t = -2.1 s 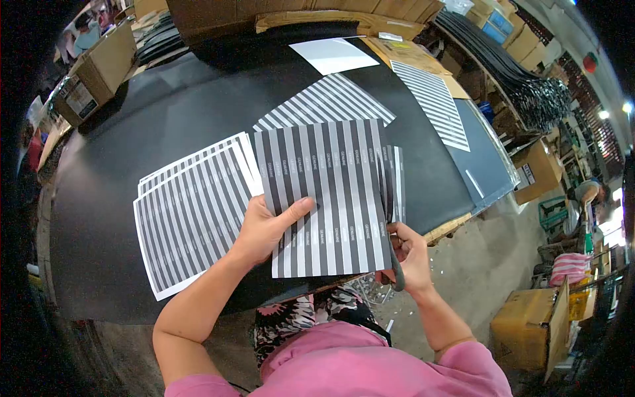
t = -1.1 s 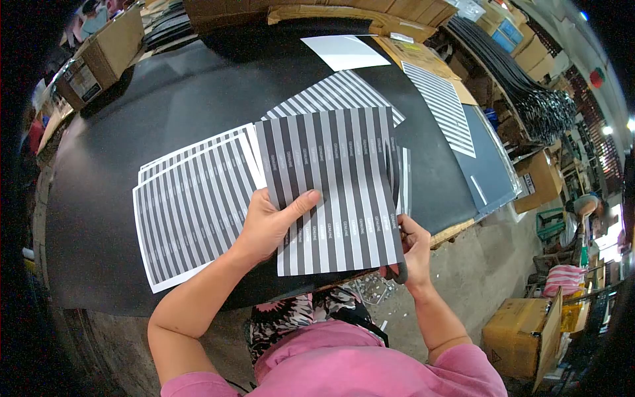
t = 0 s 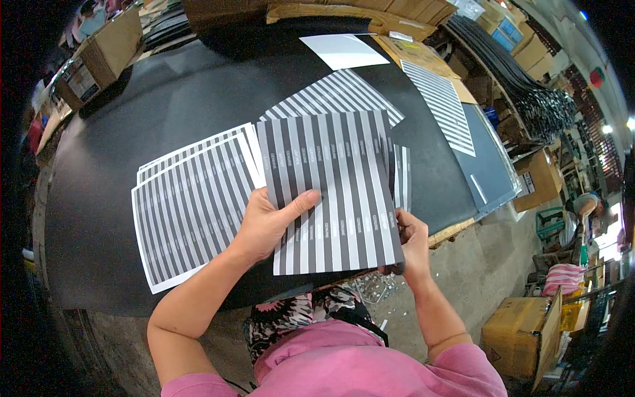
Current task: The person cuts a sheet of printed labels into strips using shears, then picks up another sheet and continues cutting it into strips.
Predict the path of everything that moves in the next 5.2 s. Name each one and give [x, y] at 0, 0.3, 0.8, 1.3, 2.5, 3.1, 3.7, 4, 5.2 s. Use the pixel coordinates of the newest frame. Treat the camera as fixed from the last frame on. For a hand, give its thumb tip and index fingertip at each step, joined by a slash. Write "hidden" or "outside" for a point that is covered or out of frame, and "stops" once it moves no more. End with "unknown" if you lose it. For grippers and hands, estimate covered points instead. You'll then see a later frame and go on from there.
gray striped label sheet: [329, 192] [332, 193] [329, 190] [328, 190] [332, 196] [332, 195] [294, 161] [302, 170] [305, 175]
large black shears: [394, 210] [393, 192] [391, 189] [392, 187] [394, 184] [390, 180] [390, 250] [374, 260] [375, 257]
left hand: [313, 193]/[316, 191] [316, 197]/[318, 195] [314, 195]/[316, 195] [313, 195]/[316, 195] [318, 202]/[319, 198] [317, 201]/[317, 199] [283, 165]/[283, 164] [293, 173]/[293, 169] [295, 176]/[296, 174]
right hand: [373, 238]/[377, 222] [372, 218]/[379, 200] [371, 217]/[379, 199] [370, 216]/[378, 199] [374, 205]/[381, 192] [371, 204]/[378, 193] [375, 281]/[380, 261] [358, 290]/[368, 272] [361, 283]/[367, 265]

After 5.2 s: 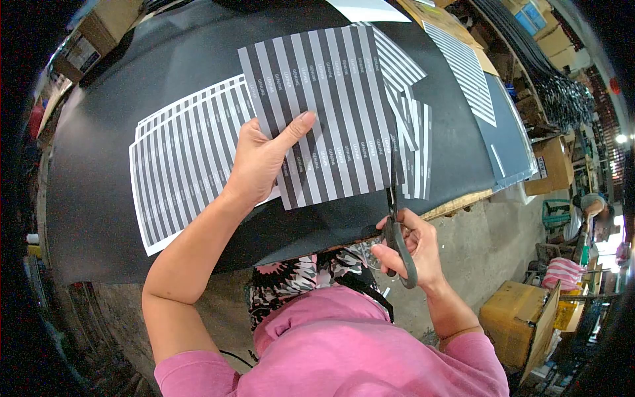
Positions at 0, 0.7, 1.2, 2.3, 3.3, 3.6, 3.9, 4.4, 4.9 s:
large black shears: [393, 218] [394, 216] [395, 215] [399, 193] [397, 191] stops
right hand: [376, 247]/[383, 227] [375, 244]/[385, 230] [376, 244]/[386, 230] [377, 219]/[383, 207] [377, 217]/[384, 210] [376, 215]/[384, 210] [375, 213]/[382, 206] [382, 214]/[382, 206] [383, 215]/[380, 206]

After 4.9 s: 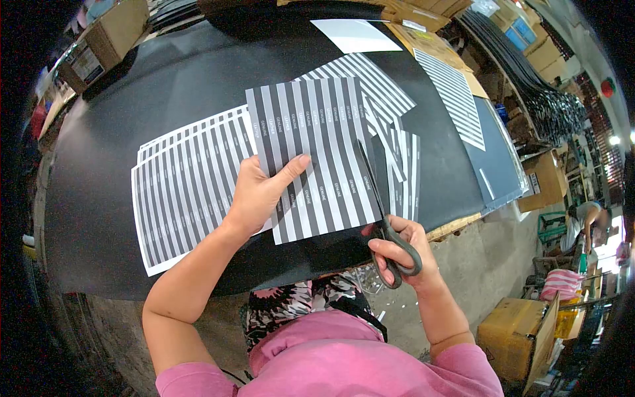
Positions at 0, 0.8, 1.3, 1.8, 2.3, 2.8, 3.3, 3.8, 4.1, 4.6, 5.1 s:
gray striped label sheet: [313, 159] [320, 165] [335, 178] [331, 174] [329, 174] [329, 174] [333, 178] [336, 183] [337, 187] [336, 186] [338, 192]
large black shears: [382, 220] [387, 216] [395, 208] [394, 203] [393, 200] [391, 199] [395, 197] [396, 187] stops
left hand: [306, 160]/[307, 158] [312, 165]/[312, 160] [326, 181]/[327, 180] [323, 178]/[325, 176] stops
right hand: [371, 244]/[369, 235] [382, 249]/[369, 225] [373, 238]/[377, 215] [369, 234]/[377, 212] [371, 235]/[376, 213] [373, 233]/[376, 215] [371, 230]/[376, 212] [372, 213]/[379, 194] [372, 214]/[378, 196] [372, 216]/[379, 197] [375, 208]/[381, 190]

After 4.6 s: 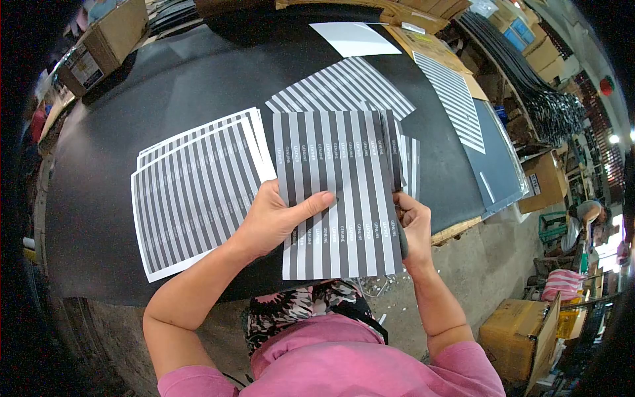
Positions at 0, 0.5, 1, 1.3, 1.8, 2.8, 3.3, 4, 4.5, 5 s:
gray striped label sheet: [335, 194] [337, 199] [346, 185] [343, 178] [308, 141] [314, 154] stops
large black shears: [394, 193] [396, 191] [399, 179] [397, 175] [396, 256] [382, 248] [382, 247] [383, 246] [379, 223] [377, 220]
left hand: [329, 197]/[330, 192] [332, 203]/[332, 199] [342, 216]/[337, 204] [337, 210]/[334, 199] [307, 169]/[307, 164] [318, 183]/[318, 175] unknown
right hand: [372, 222]/[379, 203] [374, 214]/[380, 196] [379, 199]/[383, 183] [383, 198]/[386, 186] [377, 293]/[384, 268] [366, 283]/[372, 261] [363, 279]/[376, 262] [364, 274]/[375, 263] [366, 253]/[372, 240] [362, 247]/[370, 237]

